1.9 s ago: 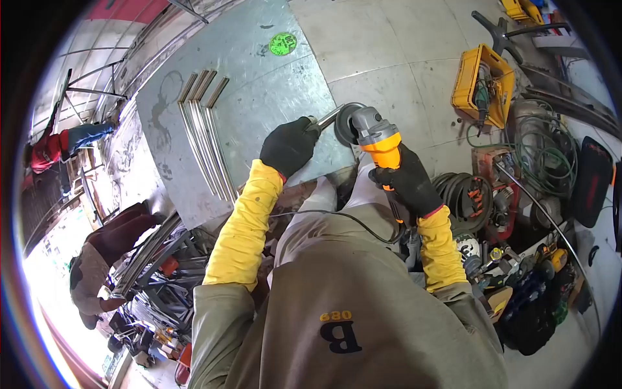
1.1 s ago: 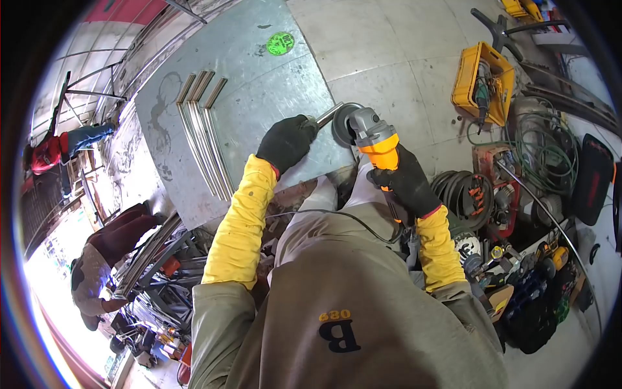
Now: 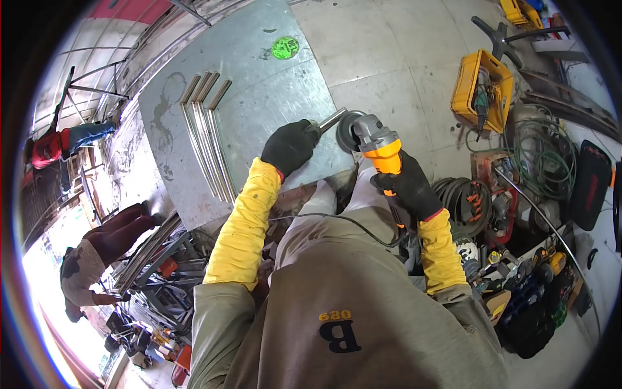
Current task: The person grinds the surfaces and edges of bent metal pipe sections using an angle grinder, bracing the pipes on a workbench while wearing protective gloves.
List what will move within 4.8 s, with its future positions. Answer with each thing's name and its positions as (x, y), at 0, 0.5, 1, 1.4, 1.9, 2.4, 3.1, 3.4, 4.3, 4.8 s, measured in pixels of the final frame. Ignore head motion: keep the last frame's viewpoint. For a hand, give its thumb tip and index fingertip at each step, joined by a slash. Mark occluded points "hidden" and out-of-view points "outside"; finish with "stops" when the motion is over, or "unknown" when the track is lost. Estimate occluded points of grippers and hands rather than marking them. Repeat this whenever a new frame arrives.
orange and grey angle grinder: (385, 157) (400, 161) (400, 163) (391, 161) (388, 165) (387, 166) (391, 163) (387, 161) (389, 158) (389, 164)
left hand: (316, 130)/(312, 134) (319, 142)/(311, 131) (318, 146)/(313, 132) (316, 142)/(313, 133) (316, 138)/(312, 139) (316, 142)/(315, 146) (320, 142)/(315, 135) (321, 146)/(317, 136) (316, 136)/(312, 139) (318, 132)/(316, 147)
right hand: (374, 179)/(377, 162) (390, 180)/(391, 166) (390, 180)/(391, 168) (383, 180)/(385, 167) (377, 187)/(381, 171) (377, 188)/(380, 173) (381, 184)/(383, 170) (378, 183)/(380, 168) (379, 179)/(383, 163) (379, 183)/(382, 169)

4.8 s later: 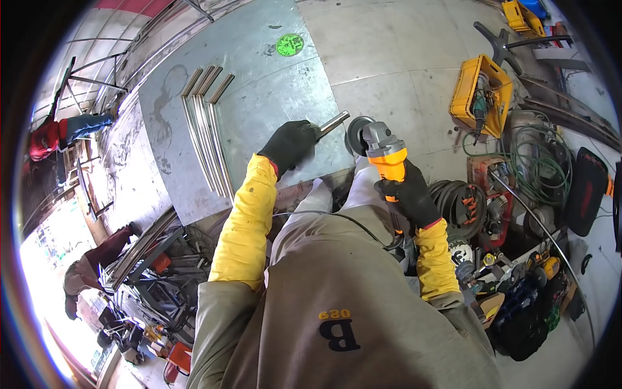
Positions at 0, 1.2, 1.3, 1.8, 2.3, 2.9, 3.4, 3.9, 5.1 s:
orange and grey angle grinder: (390, 164) (406, 162) (403, 163) (397, 166) (388, 164) stops
left hand: (321, 130)/(318, 145) (320, 138)/(317, 132) (318, 140)/(318, 133) (323, 143)/(321, 131) (322, 144)/(321, 132) (318, 136)/(317, 126) (321, 134)/(317, 140) (320, 140)/(318, 133) (322, 129)/(316, 146)
right hand: (379, 183)/(383, 169) (397, 178)/(396, 165) (394, 179)/(394, 166) (384, 185)/(390, 171) (376, 185)/(382, 171) stops

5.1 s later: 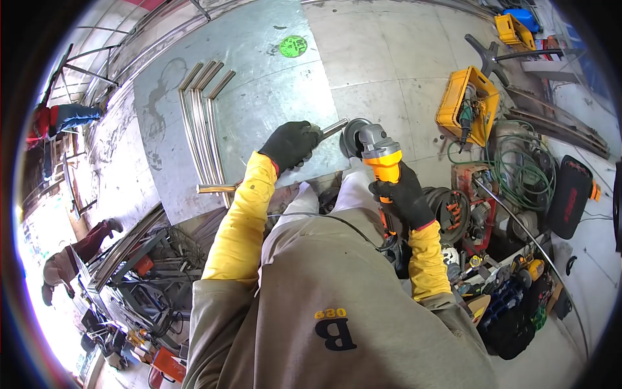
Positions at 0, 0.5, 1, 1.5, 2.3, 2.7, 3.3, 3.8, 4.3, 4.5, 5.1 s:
bent steel pipe: (287, 156) (288, 155) (287, 154) (289, 157) (292, 165) (292, 165) (291, 161) (290, 161) (277, 145) (275, 144) (280, 142)
left hand: (321, 130)/(314, 146) (321, 130)/(316, 144) (320, 131)/(315, 145) (317, 136)/(311, 145) (322, 149)/(319, 138) (324, 149)/(319, 139) (323, 142)/(317, 139) (321, 146)/(315, 136) (305, 132)/(302, 122) (303, 129)/(299, 123) (308, 122)/(302, 128)

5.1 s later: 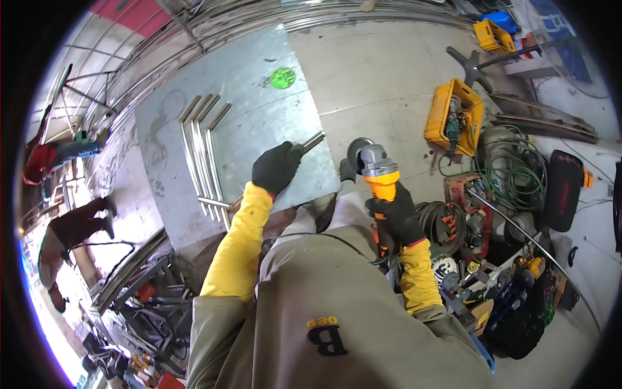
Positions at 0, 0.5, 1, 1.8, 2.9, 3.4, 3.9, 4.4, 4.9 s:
orange and grey angle grinder: (383, 185) (378, 187) (373, 186) (369, 182) (422, 179) (405, 173) (351, 167) stops
bent steel pipe: (275, 169) (276, 173) (282, 177) (283, 178) (279, 150) (276, 153) (276, 153) (271, 151) (250, 165)
left hand: (300, 149)/(295, 155) (307, 157)/(299, 151) (312, 167)/(307, 154) (312, 161)/(305, 156) (303, 172)/(304, 173) (267, 197)/(267, 184) (249, 176)/(253, 172) (287, 154)/(258, 141) (257, 178)/(260, 169)
right hand: (371, 201)/(375, 190) (368, 206)/(373, 193) (364, 205)/(370, 192) (360, 202)/(365, 189) (411, 186)/(411, 181) (397, 180)/(394, 166) (345, 175)/(338, 160) (341, 170)/(335, 157) (341, 169)/(337, 159)

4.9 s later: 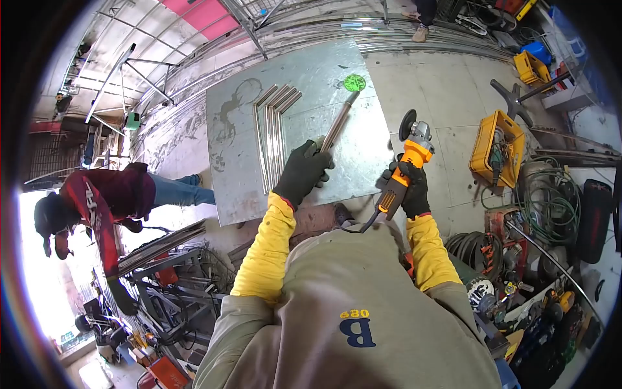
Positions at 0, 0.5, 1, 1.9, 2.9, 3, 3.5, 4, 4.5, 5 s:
orange and grey angle grinder: (411, 161) (411, 162) (410, 160) (444, 163) (433, 214) (432, 212) (429, 210) (432, 208) stops
bent steel pipe: (324, 147) (324, 167) (319, 163) (314, 169) (350, 208) (349, 205) (350, 207) (351, 199) (353, 198) (345, 191)
left hand: (330, 157)/(332, 152) (326, 167)/(332, 159) (306, 157)/(318, 179) (313, 157)/(319, 153) (353, 214)/(359, 200) (354, 215)/(358, 200) (356, 211)/(360, 199) (353, 200)/(357, 188) (359, 199)/(362, 188) (349, 190)/(353, 183)
right hand: (403, 165)/(399, 159) (402, 165)/(398, 161) (402, 164)/(397, 160) (436, 173)/(435, 167) (422, 226)/(432, 217) (421, 225)/(432, 214) (420, 227)/(426, 216) (420, 222)/(429, 210) (418, 217)/(425, 202) (418, 219)/(423, 207)

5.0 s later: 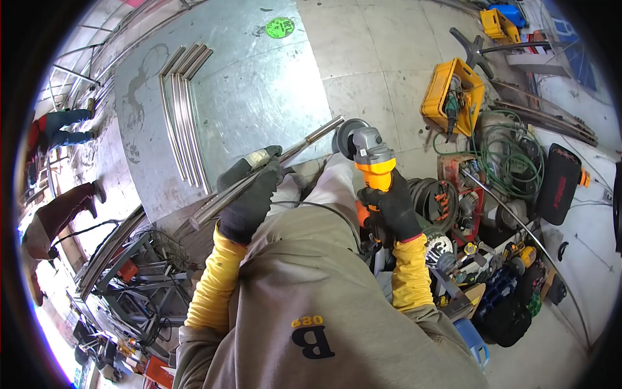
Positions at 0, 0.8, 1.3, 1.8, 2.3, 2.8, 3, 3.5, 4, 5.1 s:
bent steel pipe: (269, 167) (267, 166) (277, 176) (276, 174) (267, 159) (261, 155) (256, 146) (258, 149) (257, 143) (273, 119)
left hand: (273, 169)/(278, 157) (271, 162)/(277, 151) (281, 174)/(282, 160) (281, 172)/(282, 159) (269, 160)/(272, 147) (262, 156)/(265, 142) (246, 136)/(255, 132) (248, 138)/(257, 135) (240, 132)/(252, 130) (311, 145)/(312, 117)

